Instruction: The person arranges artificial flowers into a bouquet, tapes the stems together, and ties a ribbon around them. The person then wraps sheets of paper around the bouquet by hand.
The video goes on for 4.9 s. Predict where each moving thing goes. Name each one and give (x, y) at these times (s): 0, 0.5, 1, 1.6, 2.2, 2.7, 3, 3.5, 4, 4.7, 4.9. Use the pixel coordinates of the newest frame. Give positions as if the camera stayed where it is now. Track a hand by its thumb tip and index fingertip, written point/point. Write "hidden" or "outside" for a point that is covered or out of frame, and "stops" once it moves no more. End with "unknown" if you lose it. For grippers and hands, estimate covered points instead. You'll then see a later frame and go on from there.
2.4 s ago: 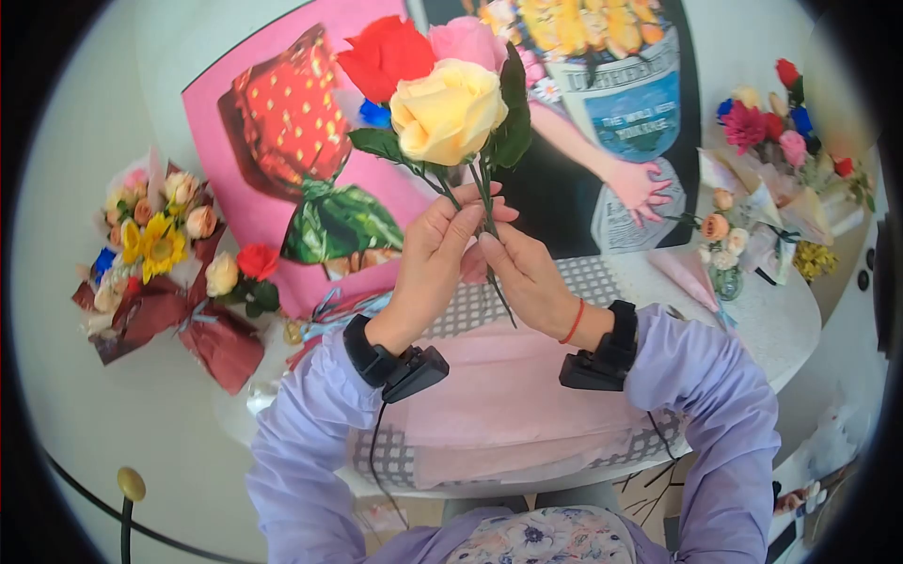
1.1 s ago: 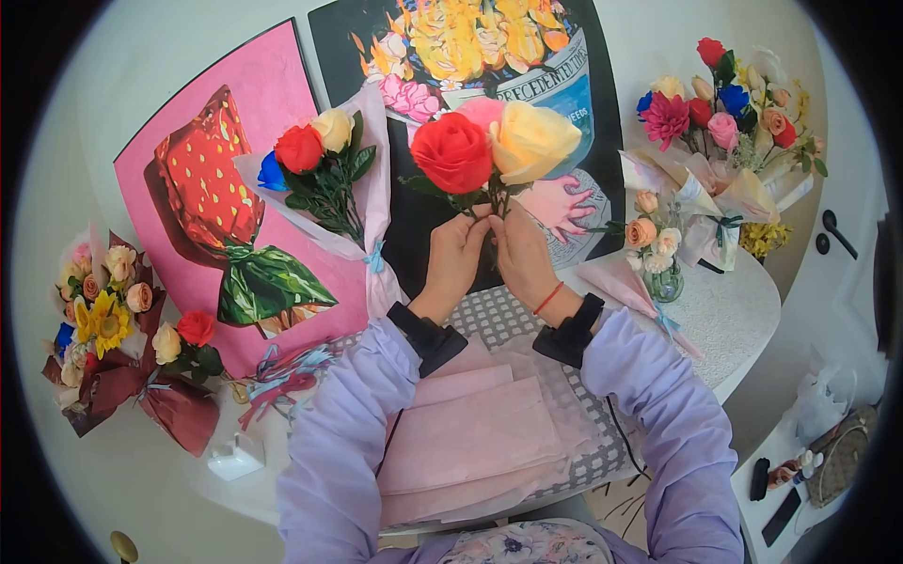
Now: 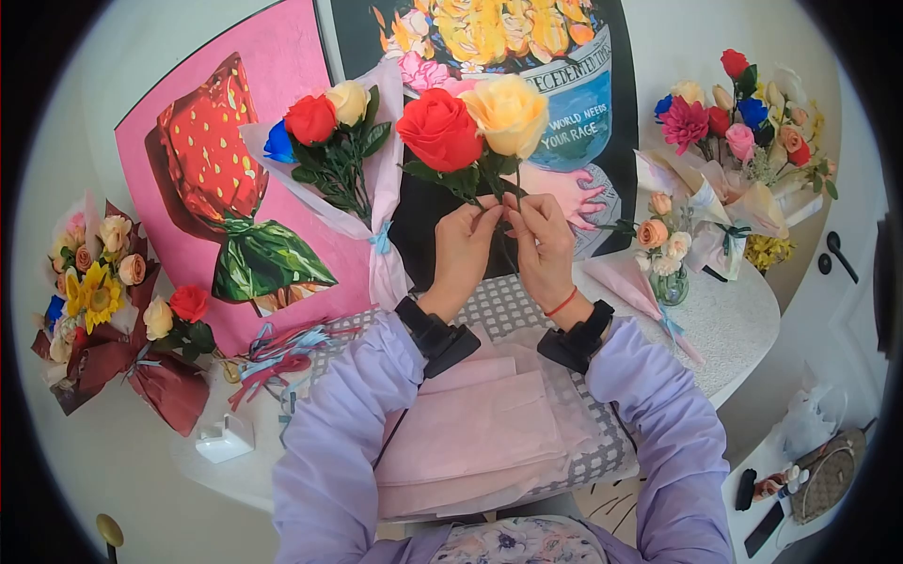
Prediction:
bunch of red, yellow and pink artificial roses: (477, 152) (495, 176) (485, 190) (497, 194) (468, 211) (476, 232) (462, 234) (471, 213) (466, 252) (475, 215) (476, 217)
left hand: (496, 211)/(503, 201) (498, 229)/(504, 214) (496, 235)/(498, 221) (495, 237)/(501, 225) (488, 255)/(489, 234) (498, 291)/(502, 249) (492, 298)/(495, 257) (491, 268)/(497, 253) (476, 296)/(471, 255) (493, 282)/(499, 269) (493, 268)/(494, 240)
right hand: (513, 216)/(509, 197) (515, 224)/(513, 200) (507, 232)/(509, 224) (515, 227)/(514, 218) (501, 242)/(500, 232) (496, 250)/(483, 236) (491, 251)/(480, 240) (496, 251)/(490, 242) (492, 275)/(482, 264) (478, 274)/(475, 258) (480, 274)/(476, 257)

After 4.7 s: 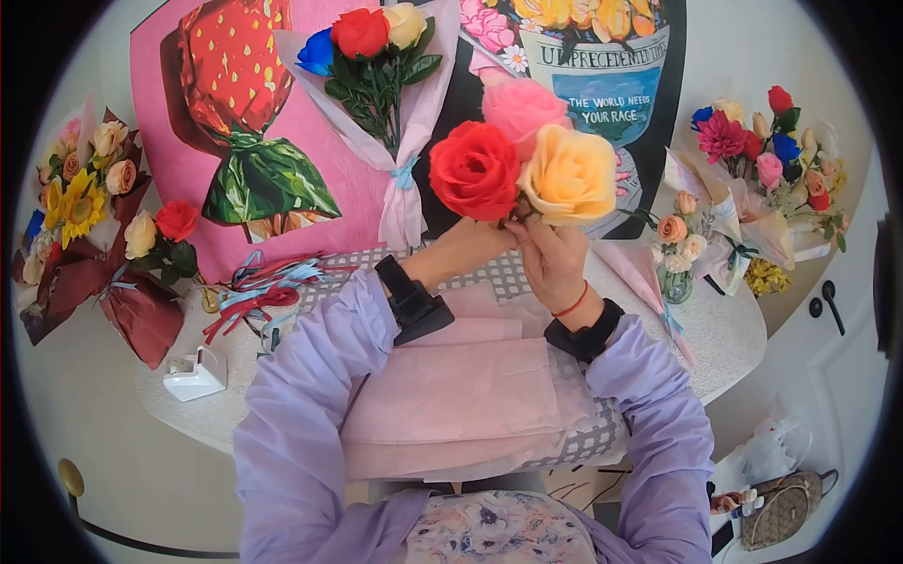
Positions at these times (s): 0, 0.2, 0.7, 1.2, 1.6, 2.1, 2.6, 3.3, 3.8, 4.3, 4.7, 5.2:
bunch of red, yellow and pink artificial roses: (518, 166) (518, 168) (511, 180) (534, 188) (532, 206) (419, 117) (393, 112) (384, 151) (418, 148) (474, 190) (497, 173) (469, 170)
left hand: (520, 239)/(527, 227) (521, 225)/(528, 197) (518, 234)/(529, 193) (555, 241)/(568, 206) (555, 251)/(569, 206) (510, 172)/(525, 163) (496, 135)/(531, 162) (519, 187)/(516, 190) (512, 188)/(525, 216) (519, 231)/(524, 220) (513, 239)/(511, 214) (511, 231)/(508, 212)
right hand: (511, 227)/(514, 209) (513, 228)/(515, 209) (502, 230)/(514, 200) (526, 280)/(596, 98) (520, 274)/(542, 145) (509, 247)/(542, 172) (488, 234)/(491, 211) (504, 232)/(492, 231) (497, 246)/(488, 235) (507, 237)/(497, 227) (527, 234)/(510, 219) (517, 236)/(498, 228)

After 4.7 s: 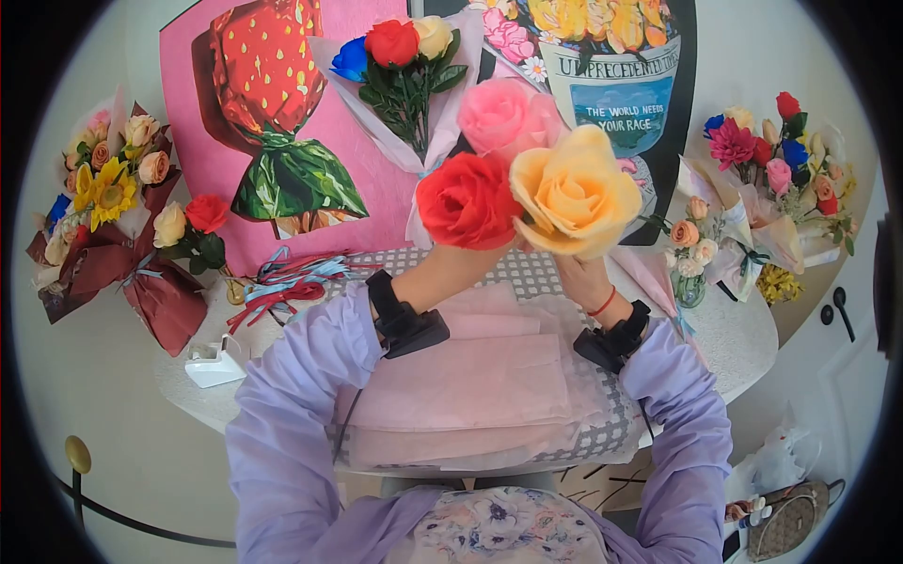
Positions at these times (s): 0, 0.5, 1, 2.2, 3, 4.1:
bunch of red, yellow and pink artificial roses: (519, 176) (493, 173) (439, 129) (396, 127) (362, 108) (87, 289)
left hand: (533, 236)/(531, 213) (531, 228)/(529, 211) (492, 206)/(502, 201) (456, 211)/(470, 201) (424, 211)/(432, 215) (151, 316)/(163, 308)
right hand: (546, 233)/(531, 219) (537, 234)/(519, 227) (507, 234)/(494, 228) (481, 231)/(471, 250) (444, 238)/(439, 257) (263, 291)/(269, 293)

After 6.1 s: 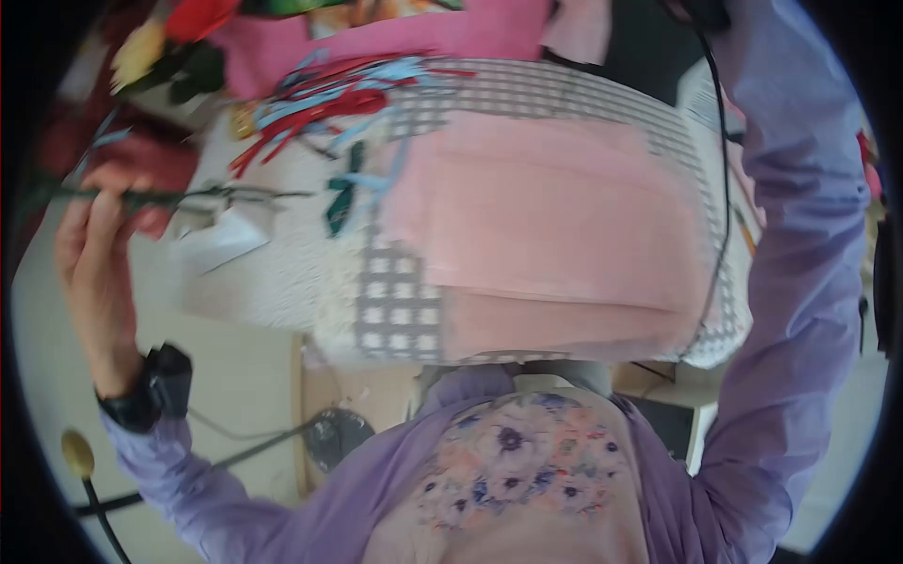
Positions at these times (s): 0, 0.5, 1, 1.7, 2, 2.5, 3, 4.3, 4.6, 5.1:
bunch of red, yellow and pink artificial roses: hidden (53, 198) (99, 194) (143, 151) (152, 147) (154, 143) (128, 140) outside hidden hidden
strip of clear tape: hidden hidden hidden hidden hidden (252, 170) (286, 178) (303, 59) (743, 11) (824, 161)

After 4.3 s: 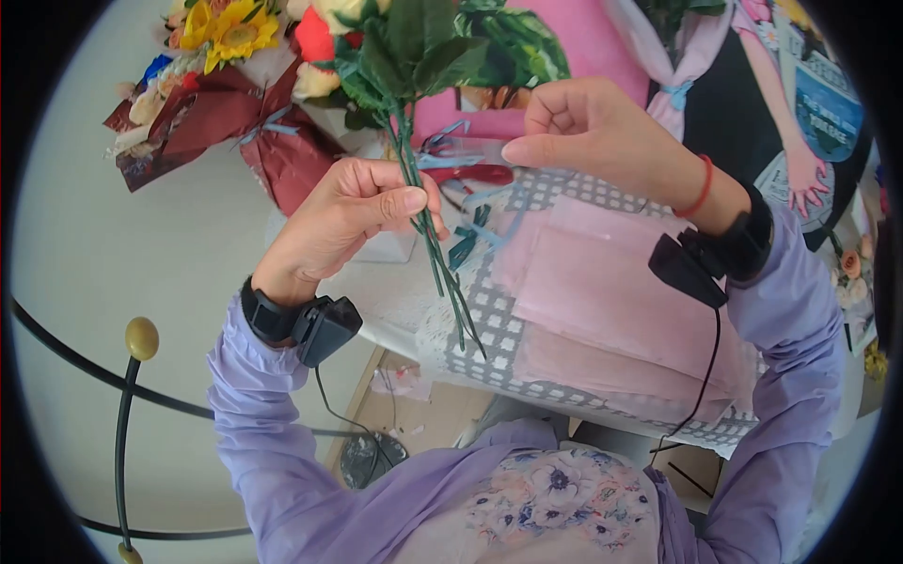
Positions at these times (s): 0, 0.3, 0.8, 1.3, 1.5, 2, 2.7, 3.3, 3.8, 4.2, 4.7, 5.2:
bunch of red, yellow and pink artificial roses: (392, 73) outside (845, 126) hidden hidden (839, 113) (840, 135) (853, 158) (859, 167) stops
strip of clear tape: (473, 149) (704, 130) (833, 237) (836, 226) (838, 226) (826, 227) (811, 218) (820, 221) stops
left hand: (425, 192)/(437, 210) (676, 157)/(657, 181) (827, 233)/(815, 238) (822, 228)/(814, 234) (815, 217)/(808, 218) (815, 213)/(809, 218) (813, 236)/(806, 233) (820, 242)/(812, 242) (810, 253)/(809, 252) (809, 253)/(808, 259) (803, 247)/(802, 247) (815, 240)/(813, 244)
right hand: (510, 152)/(553, 160) (736, 138)/(758, 162) (840, 254)/(858, 273) (844, 233)/(858, 246) (844, 232)/(863, 249) (833, 232)/(854, 249) (819, 226)/(840, 211) (828, 216)/(823, 221) (835, 205)/(828, 214) stops

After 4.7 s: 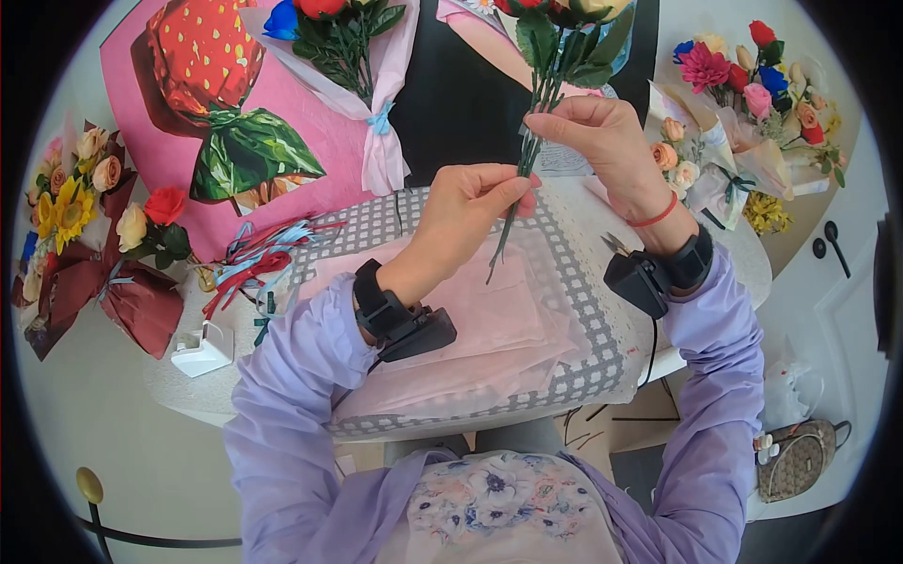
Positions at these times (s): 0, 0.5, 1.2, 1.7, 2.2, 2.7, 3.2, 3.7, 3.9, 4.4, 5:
bunch of red, yellow and pink artificial roses: (559, 56) (561, 57) (544, 60) (525, 57) (509, 53) (523, 52) (517, 57) (527, 56) (532, 60) (571, 52) (598, 62)
strip of clear tape: (531, 149) (528, 146) (521, 145) (506, 131) (495, 146) (496, 144) (498, 145) (503, 140) (507, 139) hidden hidden
left hand: (526, 182)/(537, 182) (528, 168)/(542, 171) (521, 164)/(534, 172) (508, 158)/(523, 164) (500, 153)/(516, 160) (505, 155)/(522, 157) unknown
right hand: (535, 119)/(537, 130) (531, 120)/(536, 129) (521, 128)/(522, 133) (527, 139)/(528, 137) (508, 153)/(517, 156) (501, 144)/(519, 151) (508, 141)/(518, 148) (509, 137)/(523, 143) (512, 133)/(526, 129) (523, 148)/(517, 140) (549, 166)/(529, 163)

